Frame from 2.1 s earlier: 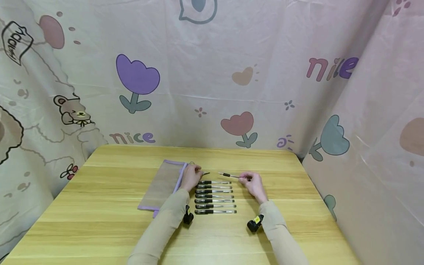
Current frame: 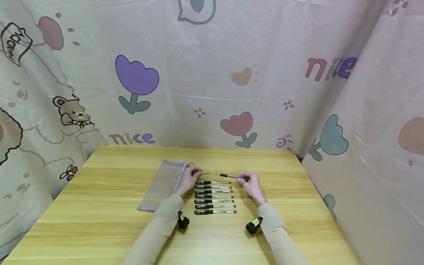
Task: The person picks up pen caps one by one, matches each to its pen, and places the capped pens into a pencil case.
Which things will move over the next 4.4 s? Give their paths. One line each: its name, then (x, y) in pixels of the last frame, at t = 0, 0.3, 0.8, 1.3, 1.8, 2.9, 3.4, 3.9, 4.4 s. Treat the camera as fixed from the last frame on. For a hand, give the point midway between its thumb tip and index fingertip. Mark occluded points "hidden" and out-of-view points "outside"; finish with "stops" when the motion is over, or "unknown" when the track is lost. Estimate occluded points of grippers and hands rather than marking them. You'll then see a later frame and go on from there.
clear gel pen with black grip: (231, 177) (228, 176) (225, 177) (224, 177) (222, 177) (220, 178) (221, 178) (217, 175) (216, 177)
right hand: (233, 180) (230, 180) (227, 180) (226, 180) (225, 180) (223, 180) (224, 180) stops

